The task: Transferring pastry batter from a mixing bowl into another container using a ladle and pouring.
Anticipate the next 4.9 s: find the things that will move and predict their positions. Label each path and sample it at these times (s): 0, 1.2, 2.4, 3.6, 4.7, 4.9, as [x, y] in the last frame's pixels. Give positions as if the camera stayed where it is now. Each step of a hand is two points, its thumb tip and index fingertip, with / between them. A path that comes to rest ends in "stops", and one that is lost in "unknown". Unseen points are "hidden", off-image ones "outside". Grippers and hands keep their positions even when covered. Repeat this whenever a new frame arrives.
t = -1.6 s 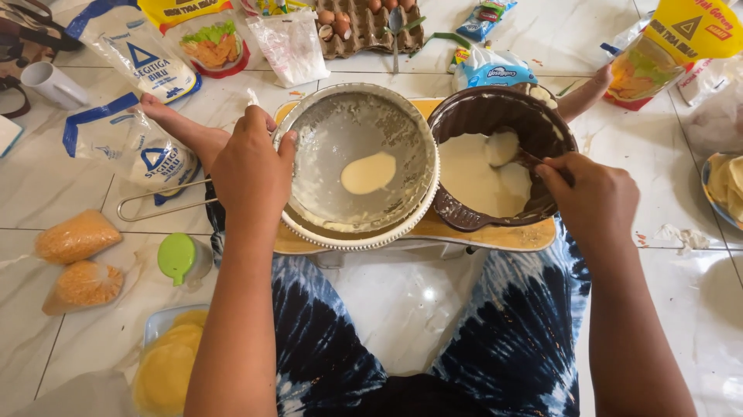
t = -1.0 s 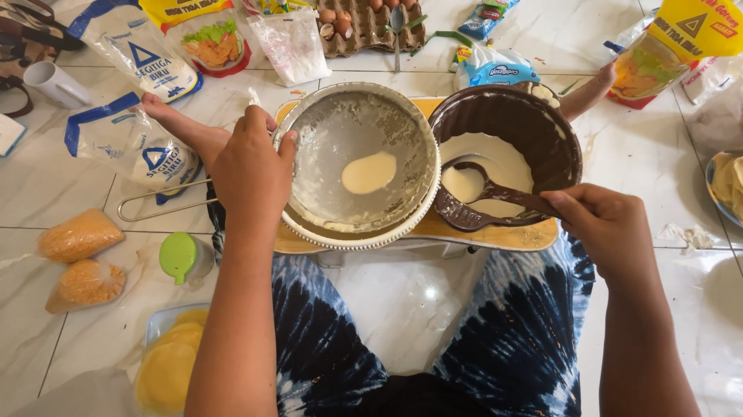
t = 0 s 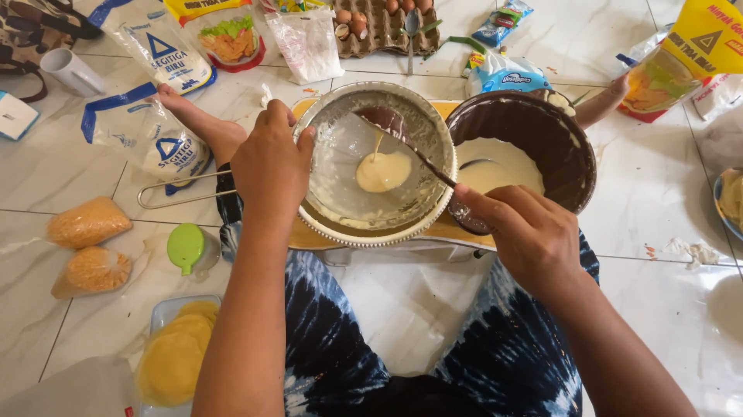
dark brown plastic ladle: [418, 152] [439, 175] [431, 156] [415, 197] [405, 200] [437, 163]
right hand: [479, 205]/[463, 198] [469, 186]/[466, 181] [462, 187]/[457, 183] [445, 219]/[441, 213] [442, 220]/[440, 210] [462, 192]/[461, 184]

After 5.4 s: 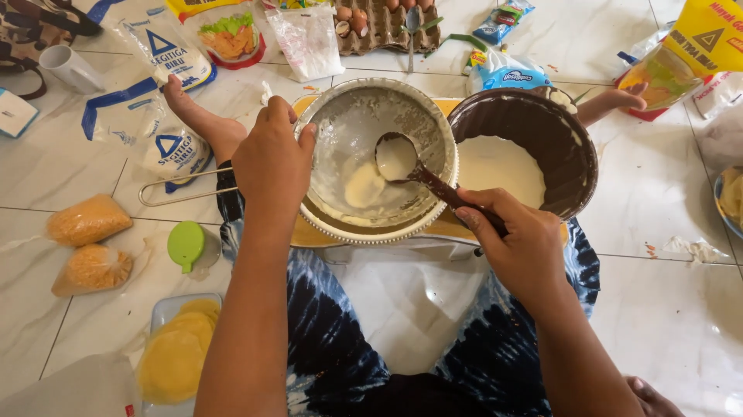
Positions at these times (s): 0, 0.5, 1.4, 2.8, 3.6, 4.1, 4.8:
dark brown plastic ladle: [434, 183] [432, 182] [432, 173] [401, 196] [393, 188] [393, 193] [406, 182]
right hand: [465, 208]/[463, 197] [465, 212]/[463, 197] [457, 203]/[457, 191] [437, 215]/[441, 206] [431, 210]/[432, 206] [425, 220]/[428, 219] [442, 215]/[440, 214]

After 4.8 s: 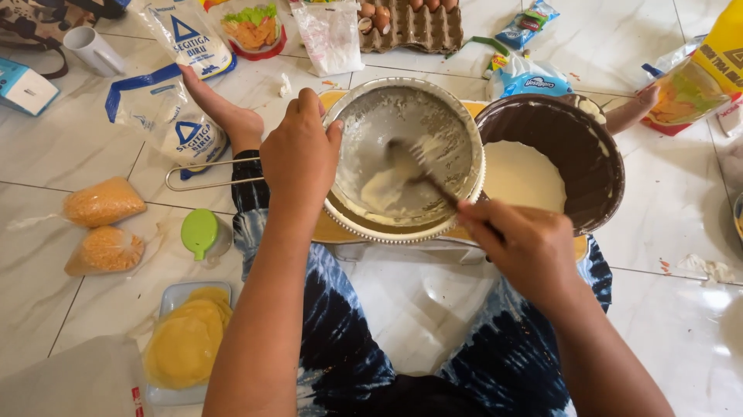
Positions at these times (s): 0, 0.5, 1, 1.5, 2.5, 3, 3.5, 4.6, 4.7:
dark brown plastic ladle: [433, 183] [424, 199] [407, 199] [419, 197] [546, 157] [533, 166] [581, 195] [507, 170] [521, 169]
right hand: [468, 219]/[466, 217] [458, 225]/[458, 224] [443, 225]/[442, 226] [453, 224]/[456, 222] [581, 192]/[592, 181] [552, 171]/[559, 175] [606, 191]/[617, 199] [523, 197]/[544, 200] [543, 182]/[536, 175]

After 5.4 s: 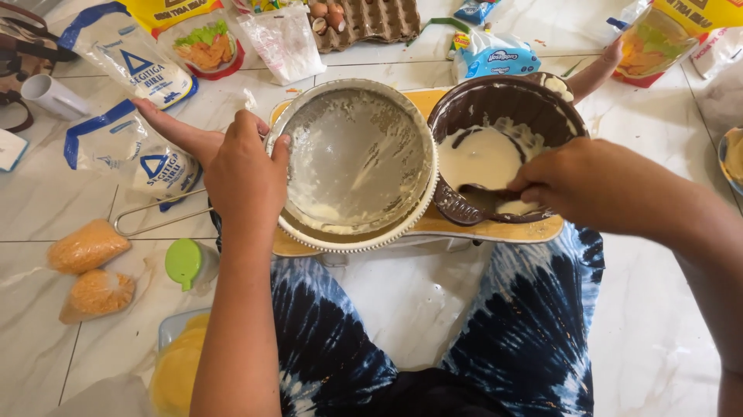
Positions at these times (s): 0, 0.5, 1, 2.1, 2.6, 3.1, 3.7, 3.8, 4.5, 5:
dark brown plastic ladle: [499, 196] [492, 179] [541, 168] [532, 134] [414, 105] [398, 152] [398, 154] [387, 165] [412, 163] [420, 164]
right hand: [531, 193]/[512, 199] [540, 189]/[520, 189] [579, 160]/[586, 164] [601, 165]/[596, 151] [486, 154]/[482, 145] [448, 184]/[439, 167] [428, 165]/[428, 159] [420, 175]/[419, 167] [480, 157]/[473, 133] [532, 201]/[546, 176]

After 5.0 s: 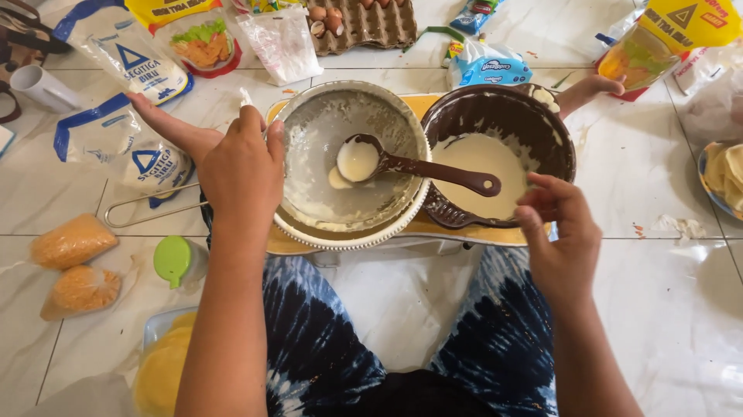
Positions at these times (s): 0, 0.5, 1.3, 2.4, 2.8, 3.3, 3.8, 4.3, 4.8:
dark brown plastic ladle: [412, 167] [411, 165] [415, 182] [385, 155] [390, 142] [350, 22] outside [293, 45] outside
dark brown fluted mixing bowl: [497, 156] [497, 156] [494, 161] outside outside outside outside outside outside
left hand: [275, 122]/[256, 133] [394, 63]/[378, 58] [456, 99]/[453, 105] outside [210, 51]/[176, 11] [211, 85]/[188, 51] [212, 90]/[194, 55] [221, 87]/[197, 48] [212, 81]/[192, 67]
right hand: [519, 205]/[533, 181] [471, 208]/[477, 171] [461, 208]/[459, 181] [441, 202]/[433, 177] [460, 194]/[452, 178] [433, 80]/[415, 69] [411, 7]/outside [379, 72]/[339, 65] [491, 23]/outside

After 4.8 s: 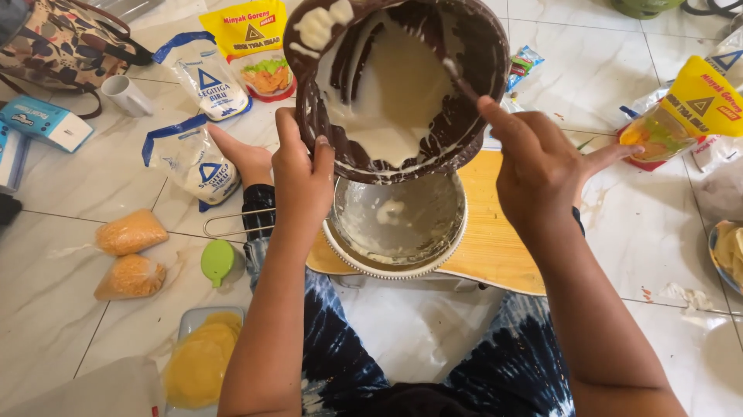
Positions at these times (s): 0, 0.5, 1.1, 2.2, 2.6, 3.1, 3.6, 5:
dark brown plastic ladle: [453, 70] [418, 122] [415, 135] [431, 114] [450, 96] [412, 140] [463, 125] [409, 106]
dark brown fluted mixing bowl: [398, 83] [382, 77] [380, 72] [414, 59] [412, 60] [407, 60] [402, 60] [426, 50]
left hand: [318, 139]/[306, 129] [310, 142]/[295, 110] [306, 140]/[295, 114] [304, 109]/[288, 80] [303, 109]/[290, 84] [302, 104]/[287, 74] [301, 111]/[284, 87] [315, 102]/[300, 74]
right hand: [539, 131]/[484, 106] [480, 160]/[456, 152] [472, 172]/[455, 162] [533, 164]/[487, 162] [527, 146]/[498, 141] [473, 171]/[454, 165] [535, 178]/[510, 168] [473, 145]/[449, 132]

